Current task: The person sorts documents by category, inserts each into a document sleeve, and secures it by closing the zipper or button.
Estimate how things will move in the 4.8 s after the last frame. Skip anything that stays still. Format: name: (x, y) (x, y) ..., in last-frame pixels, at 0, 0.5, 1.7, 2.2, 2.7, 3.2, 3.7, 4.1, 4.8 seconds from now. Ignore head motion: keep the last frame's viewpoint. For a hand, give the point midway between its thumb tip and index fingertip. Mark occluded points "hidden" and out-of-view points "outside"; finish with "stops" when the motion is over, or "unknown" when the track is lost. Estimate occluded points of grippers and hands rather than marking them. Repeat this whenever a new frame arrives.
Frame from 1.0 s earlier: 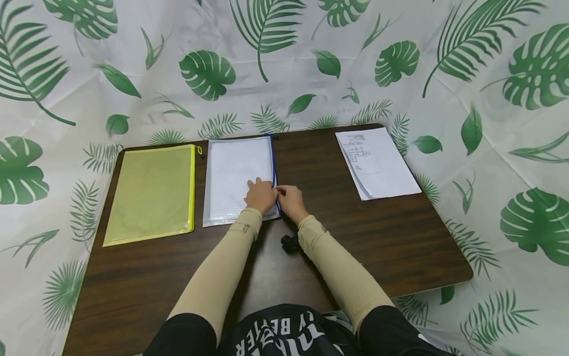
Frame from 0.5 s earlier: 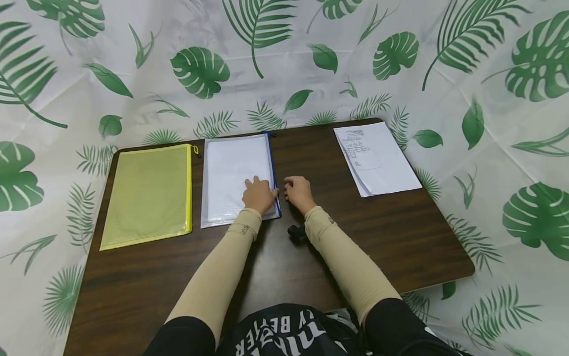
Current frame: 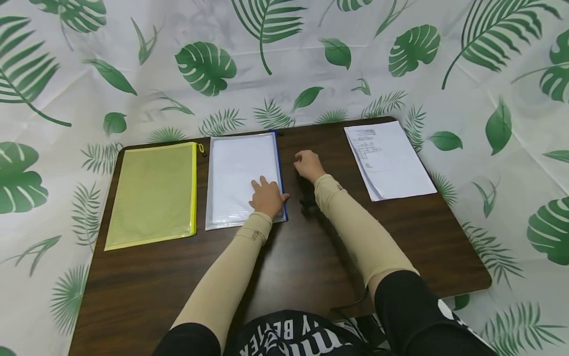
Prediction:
clear document sleeve with blue zipper: (245, 179) (245, 179) (245, 179) (245, 179) (245, 179) (246, 185) (245, 191) (247, 199) (246, 210)
left hand: (284, 191) (285, 192) (283, 193) (284, 194) (268, 158) (275, 138) (275, 144) (275, 148) (276, 154)
right hand: (297, 159) (287, 141) (282, 138) (280, 141) (282, 144) (283, 145) (282, 148) (283, 152) (282, 159)

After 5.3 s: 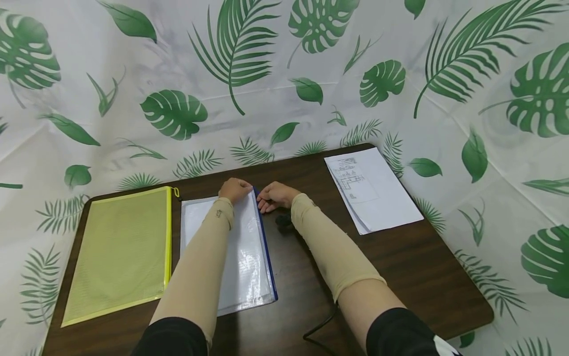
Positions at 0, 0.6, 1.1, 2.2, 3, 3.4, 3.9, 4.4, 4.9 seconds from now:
right hand: (261, 199) (261, 201) (261, 202) (262, 213) (262, 216) (262, 215) (263, 219) stops

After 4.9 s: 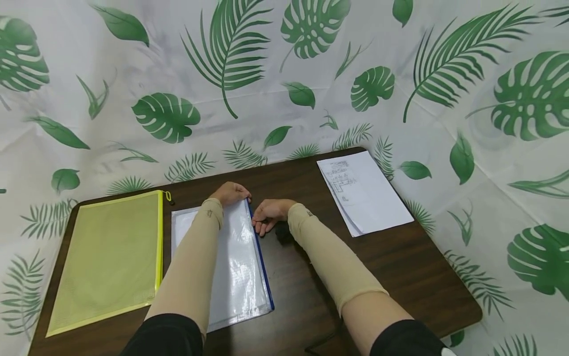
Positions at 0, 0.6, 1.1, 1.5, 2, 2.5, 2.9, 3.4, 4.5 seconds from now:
right hand: (257, 223) (257, 226) (259, 231) (258, 230) (259, 237) (262, 243) (261, 241) (264, 249) (269, 260)

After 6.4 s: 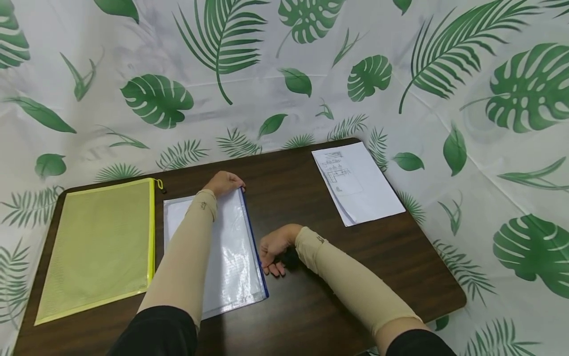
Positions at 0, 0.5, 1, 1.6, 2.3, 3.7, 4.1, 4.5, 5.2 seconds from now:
right hand: (269, 271) (268, 270) (271, 279) (273, 284) (276, 289) (281, 301) (281, 302) (283, 306) (247, 285)

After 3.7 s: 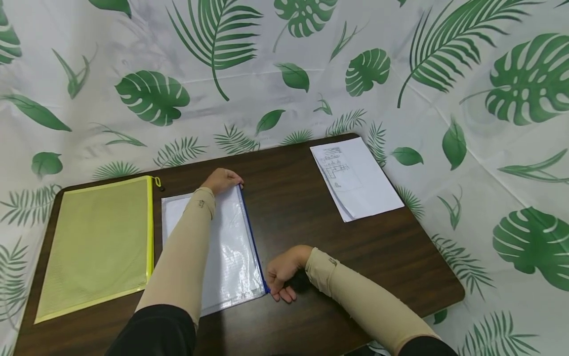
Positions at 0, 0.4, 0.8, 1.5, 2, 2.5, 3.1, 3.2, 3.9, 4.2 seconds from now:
left hand: (245, 182) (244, 182) (245, 182) (244, 182) (231, 173) (136, 211) (140, 216) (140, 216) (145, 217) (145, 216)
right hand: (280, 298) (279, 298) (282, 302) (246, 282) (242, 281) (241, 278) (242, 276) (242, 276) (315, 204) (370, 185)

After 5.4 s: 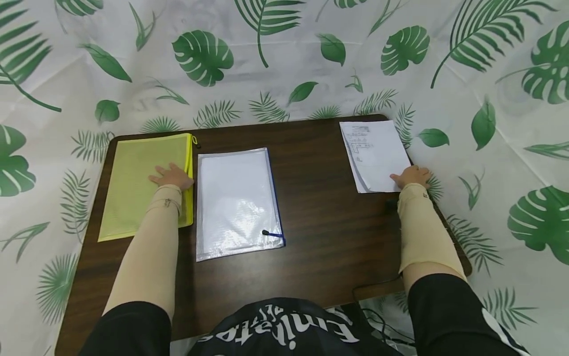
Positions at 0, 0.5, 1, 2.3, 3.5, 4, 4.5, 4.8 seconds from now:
stack of white paper documents: (376, 155) (375, 157) (373, 159) (370, 153) (356, 152) (352, 152) (351, 152) (346, 152)
right hand: (406, 173) (407, 172) (411, 170) (402, 168) (390, 167) (384, 167) (382, 167) (379, 168)

